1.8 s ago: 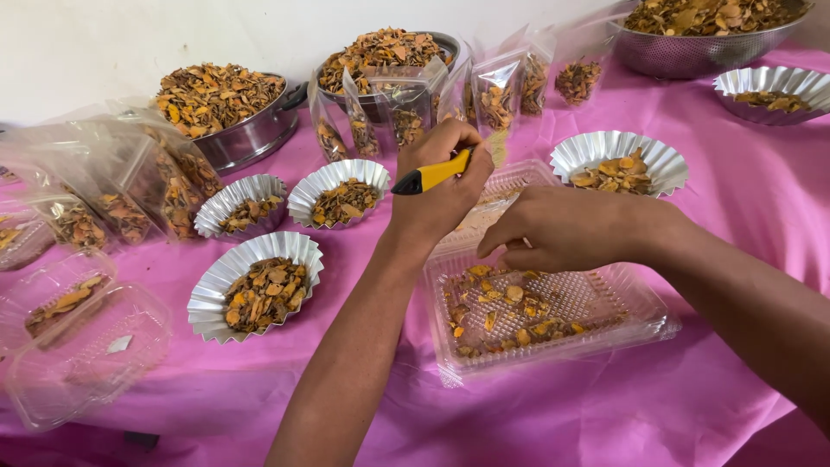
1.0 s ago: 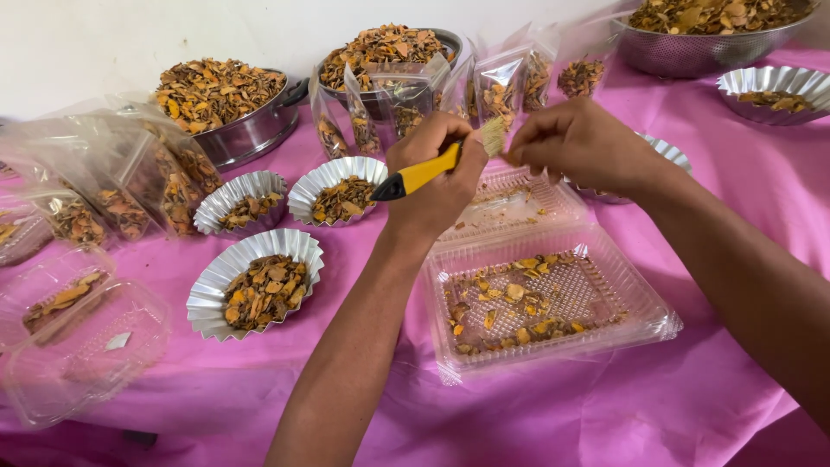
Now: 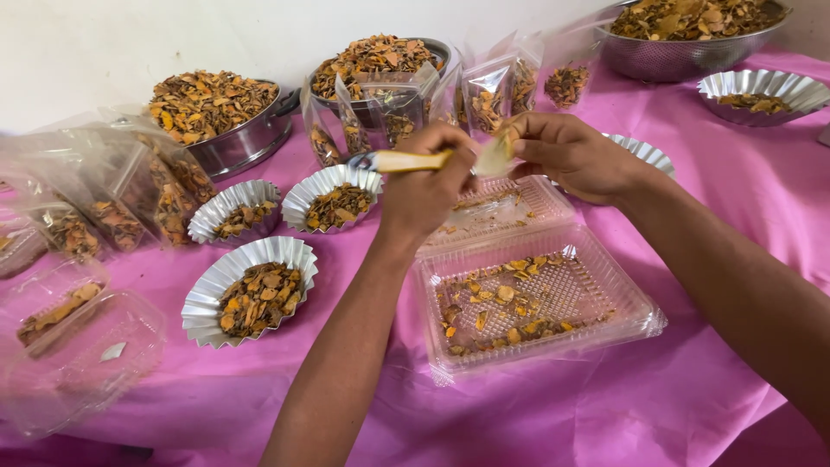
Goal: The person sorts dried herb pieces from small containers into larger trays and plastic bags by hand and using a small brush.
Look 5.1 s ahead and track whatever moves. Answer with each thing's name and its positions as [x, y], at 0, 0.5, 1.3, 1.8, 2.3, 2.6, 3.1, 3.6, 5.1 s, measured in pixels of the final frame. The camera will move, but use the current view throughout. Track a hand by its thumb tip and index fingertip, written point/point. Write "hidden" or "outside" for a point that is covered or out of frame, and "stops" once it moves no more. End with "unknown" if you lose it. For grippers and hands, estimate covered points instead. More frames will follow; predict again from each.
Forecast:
yellow-handled brush: [434, 161] [432, 160] [428, 170] [487, 227] [485, 222] [514, 246] [459, 229] [446, 196] [463, 162]
left hand: [475, 149]/[478, 154] [467, 144]/[472, 147] [466, 179]/[452, 186] [515, 235]/[486, 260] [514, 226]/[479, 273] [545, 246]/[506, 294] [485, 226]/[458, 267] [471, 191]/[459, 249] [487, 141]/[487, 157]
right hand: [512, 149]/[511, 152] [514, 146]/[513, 153] [555, 236]/[549, 232] [537, 275]/[534, 266] [542, 295]/[529, 277] [523, 302]/[522, 281] [530, 306]/[512, 283] [536, 296]/[509, 270] [510, 142]/[509, 144]

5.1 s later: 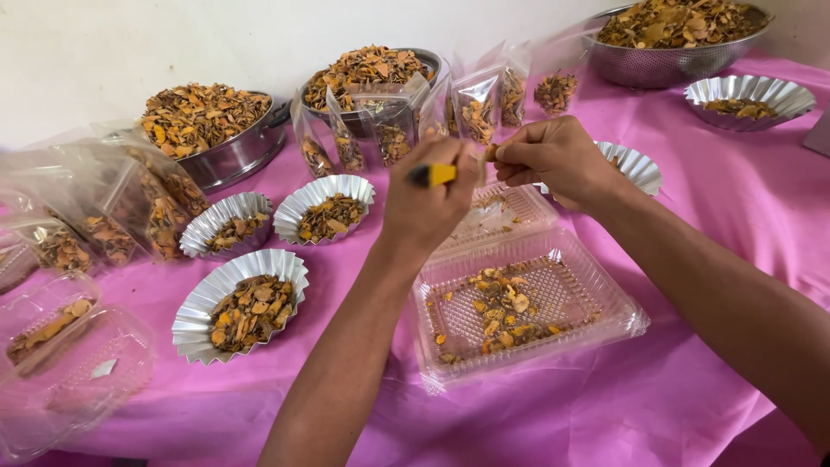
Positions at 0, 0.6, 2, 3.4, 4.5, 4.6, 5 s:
yellow-handled brush: [450, 173] [437, 169] [465, 181] [441, 186] [445, 177] [433, 175] [451, 180]
left hand: [473, 152]/[475, 167] [465, 148]/[465, 171] [484, 165]/[481, 169] [472, 152]/[474, 155] [477, 155]/[485, 166] [468, 152]/[475, 162] [480, 160]/[482, 162]
right hand: [498, 151]/[497, 153] [502, 150]/[496, 154] [600, 148]/[608, 155] [510, 162]/[507, 171] [515, 151]/[511, 158] [517, 147]/[515, 156] [553, 150]/[552, 160]

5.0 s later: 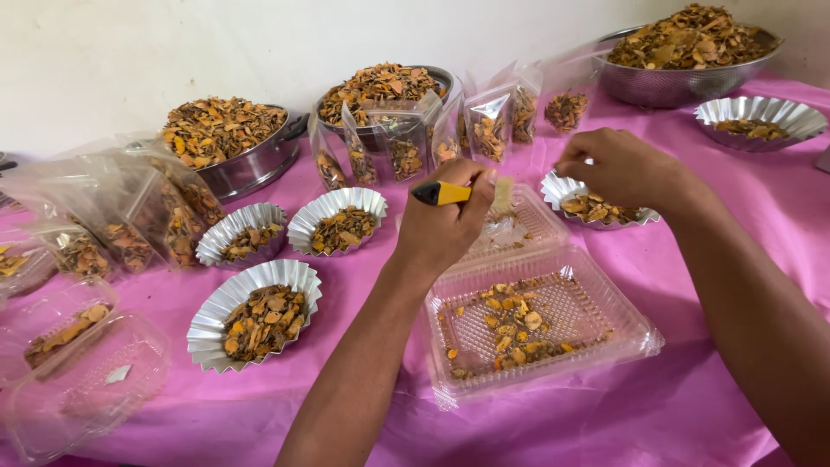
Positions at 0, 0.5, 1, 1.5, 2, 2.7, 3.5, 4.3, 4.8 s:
yellow-handled brush: [463, 193] [453, 189] [458, 191] [459, 193] [459, 194] [436, 188] [456, 190] [440, 183] [446, 188]
left hand: [492, 175]/[494, 176] [484, 165]/[484, 173] [491, 165]/[489, 175] [493, 168]/[489, 180] [492, 175]/[489, 178] [464, 165]/[477, 175] [491, 172]/[498, 182] [473, 165]/[481, 179] [479, 171]/[484, 180]
right hand: [563, 165]/[562, 175] [532, 301]/[517, 300] [536, 316]/[532, 315] [540, 324]/[534, 322] [537, 306]/[515, 308] [529, 189]/[520, 175] [534, 178]/[524, 167] [585, 177]/[591, 174] [526, 327]/[504, 283]

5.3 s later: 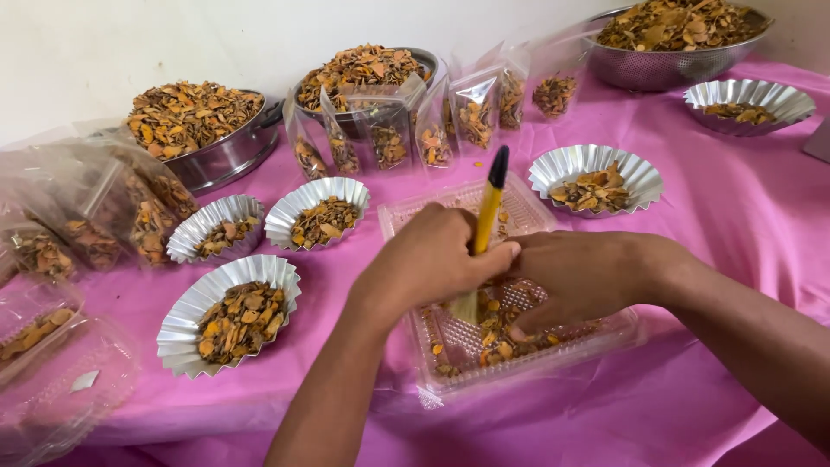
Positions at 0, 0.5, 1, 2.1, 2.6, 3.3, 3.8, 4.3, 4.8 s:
yellow-handled brush: [482, 235] [476, 259] [447, 262] [457, 271] [478, 267] [428, 156] [433, 152] [488, 229] [463, 249]
bunch of dried herb pieces: [502, 320] [508, 319] [506, 319] [506, 316] [506, 318] [510, 257] [598, 188] stops
left hand: [516, 255]/[473, 277] [526, 255]/[478, 303] [498, 262]/[455, 302] [497, 271]/[458, 315] [523, 258]/[481, 307] [473, 167]/[445, 214] [468, 150]/[448, 193] [511, 236]/[477, 270] [507, 254]/[477, 277]
right hand: [508, 338]/[494, 298] [506, 326]/[509, 306] [532, 333]/[493, 290] [517, 334]/[496, 298] [495, 339]/[507, 320] [500, 274]/[492, 271] [591, 193]/[583, 164] [530, 279]/[528, 285] [517, 281]/[519, 293]

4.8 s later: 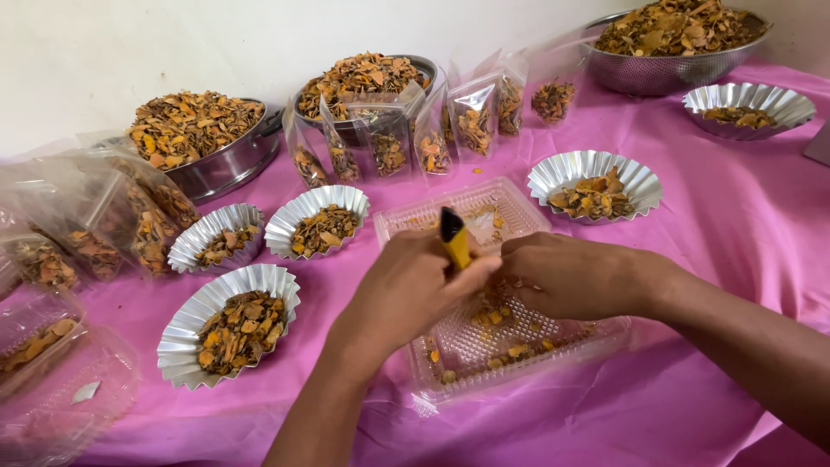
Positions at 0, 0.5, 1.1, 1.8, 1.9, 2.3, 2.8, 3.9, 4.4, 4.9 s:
yellow-handled brush: [460, 257] [446, 264] [449, 265] [366, 278] [365, 277] [382, 278] [470, 299] [485, 297] [438, 272] [432, 265]
pinch of dried herb bits: [492, 311] [496, 310] [497, 311] [523, 265] [559, 205] hidden hidden hidden hidden hidden
left hand: [504, 263]/[475, 285] [478, 271]/[448, 312] [474, 264]/[457, 298] [396, 256]/[399, 279] [394, 256]/[399, 279] [414, 260]/[412, 282] [491, 309]/[490, 286] [511, 315]/[512, 293] [463, 264]/[449, 297] [465, 270]/[446, 308]
right hand: [516, 288]/[518, 299] [518, 312]/[506, 304] [485, 334]/[497, 327] [514, 280]/[509, 281] [552, 217]/[558, 219] [542, 231]/[517, 228] [533, 301]/[526, 309] [523, 311]/[515, 308] [529, 338]/[513, 310] [541, 316]/[535, 311]

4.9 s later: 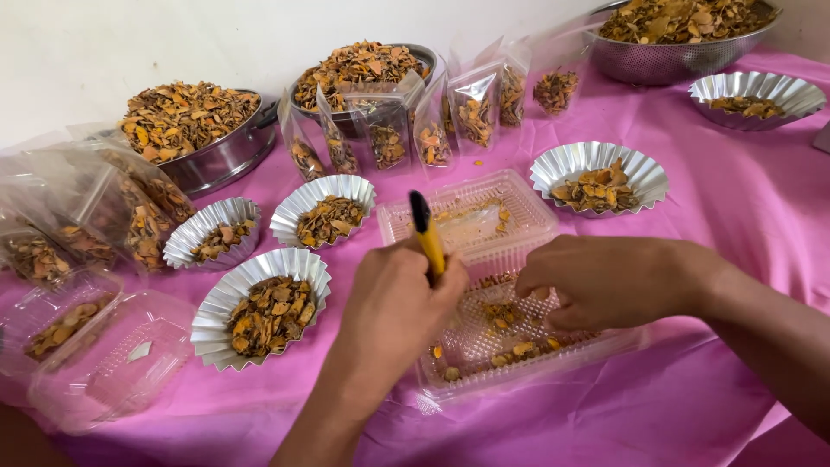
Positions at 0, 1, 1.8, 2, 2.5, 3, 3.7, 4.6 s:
yellow-handled brush: [436, 259] [395, 256] [424, 149] [433, 164] [444, 170] [451, 171] [433, 171] [438, 171]
pinch of dried herb crumbs: [501, 314] [499, 319] [597, 174] hidden hidden hidden hidden hidden
left hand: [469, 264]/[450, 303] [426, 250]/[419, 265] [448, 142]/[441, 173] [454, 165]/[450, 186] [470, 174]/[457, 189] [480, 180]/[466, 191] [456, 165]/[453, 184] [462, 166]/[455, 191]
right hand: [547, 312]/[541, 307] [511, 332]/[519, 320] [603, 162]/[601, 178] [578, 172]/[606, 179] [528, 314]/[519, 305] [505, 309]/[511, 312] [600, 149]/[602, 167] [446, 361]/[439, 364]

